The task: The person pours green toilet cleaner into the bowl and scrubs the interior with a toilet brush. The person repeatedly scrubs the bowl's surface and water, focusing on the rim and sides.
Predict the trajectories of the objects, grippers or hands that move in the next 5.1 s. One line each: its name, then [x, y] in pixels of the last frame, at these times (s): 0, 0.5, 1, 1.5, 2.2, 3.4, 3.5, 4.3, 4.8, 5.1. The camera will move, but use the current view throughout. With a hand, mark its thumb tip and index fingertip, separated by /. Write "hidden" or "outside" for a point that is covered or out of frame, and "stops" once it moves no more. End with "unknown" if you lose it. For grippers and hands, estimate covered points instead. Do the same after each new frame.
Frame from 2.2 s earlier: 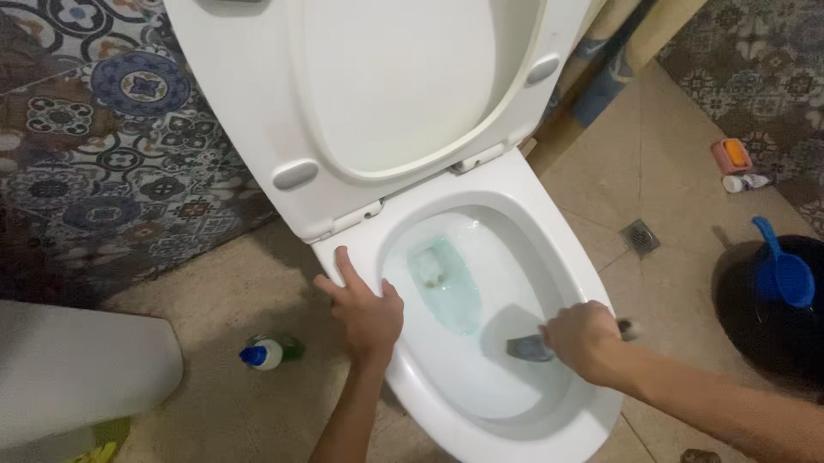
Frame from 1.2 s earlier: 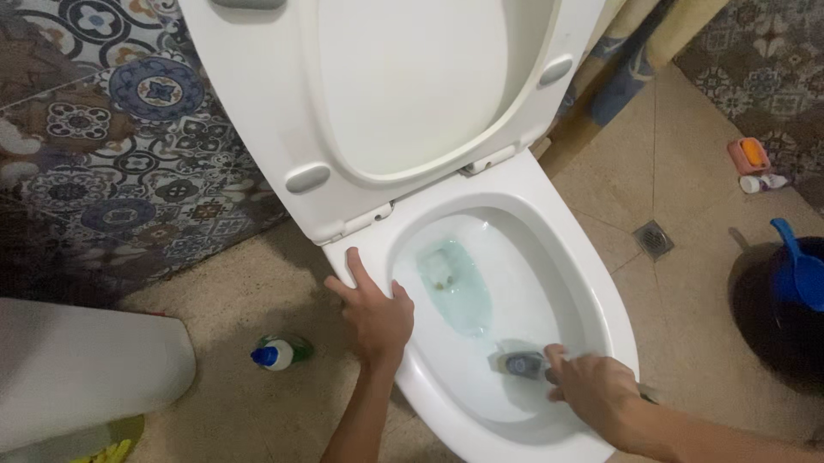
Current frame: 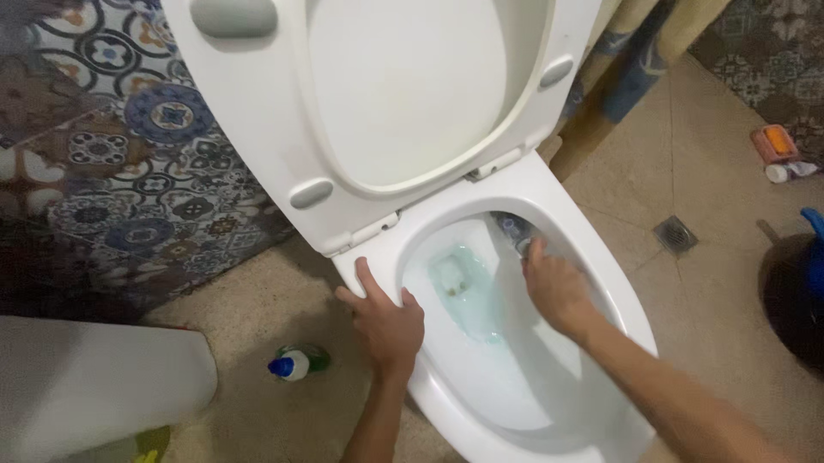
gray and blue toilet brush: [537, 264] [523, 268] [550, 312] [529, 299] [531, 313] [456, 289] [445, 319] [450, 347] [444, 338] [500, 380]
right hand: [524, 266]/[539, 255] [518, 274]/[529, 277] [540, 315]/[558, 317] [518, 281]/[518, 301] [524, 295]/[524, 327] [471, 267]/[454, 298] [448, 292]/[446, 332] [435, 324]/[465, 368] [433, 316]/[455, 362] [486, 364]/[520, 403]

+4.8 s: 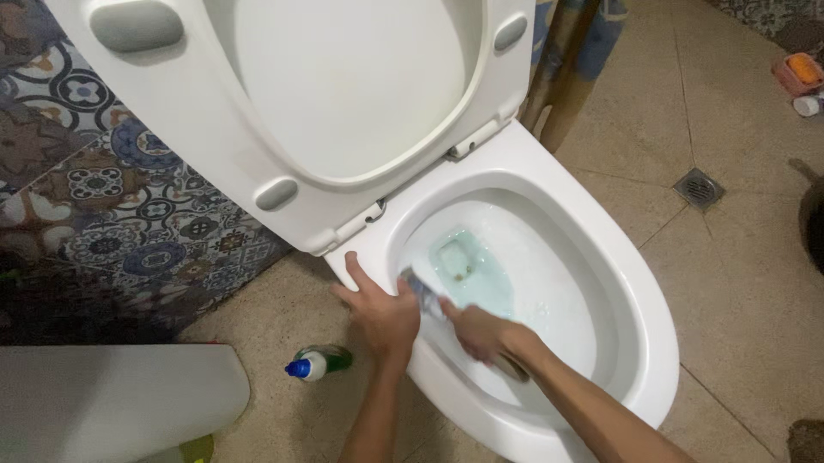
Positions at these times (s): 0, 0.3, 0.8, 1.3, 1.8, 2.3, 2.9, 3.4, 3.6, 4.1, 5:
gray and blue toilet brush: [457, 322] [519, 357] [512, 372] [482, 351] [466, 321] [444, 303] [457, 313] [498, 338] [456, 315] [480, 340] [459, 335]
right hand: [443, 301]/[471, 344] [502, 343]/[543, 379] [494, 351]/[540, 382] [454, 322]/[489, 357] [452, 314]/[475, 348] [431, 288]/[457, 324] [439, 289]/[466, 325] [478, 319]/[510, 359] [443, 294]/[467, 338] [480, 318]/[473, 352] [448, 312]/[453, 341]

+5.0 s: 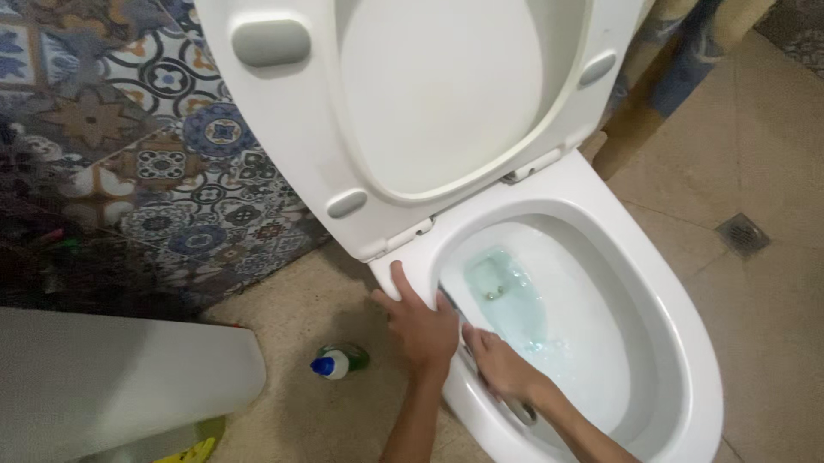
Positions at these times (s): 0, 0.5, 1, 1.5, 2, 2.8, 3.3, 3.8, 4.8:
gray and blue toilet brush: [480, 351] [489, 364] [545, 397] [582, 375] [624, 344] [526, 406] [534, 405] [542, 366] [552, 310]
left hand: [438, 296]/[391, 262] [435, 294]/[386, 261] [435, 296]/[387, 257] [431, 293]/[383, 256] [432, 294]/[384, 255] [431, 285]/[383, 245] [565, 382]/[538, 343] [583, 340]/[560, 301] [569, 290]/[560, 286]
right hand: [472, 327]/[472, 356] [476, 335]/[494, 385] [525, 378]/[568, 427] [571, 373]/[599, 388] [618, 361]/[632, 355] [523, 408]/[522, 434] [560, 430]/[550, 402] [631, 326]/[653, 318] [636, 329]/[653, 324]

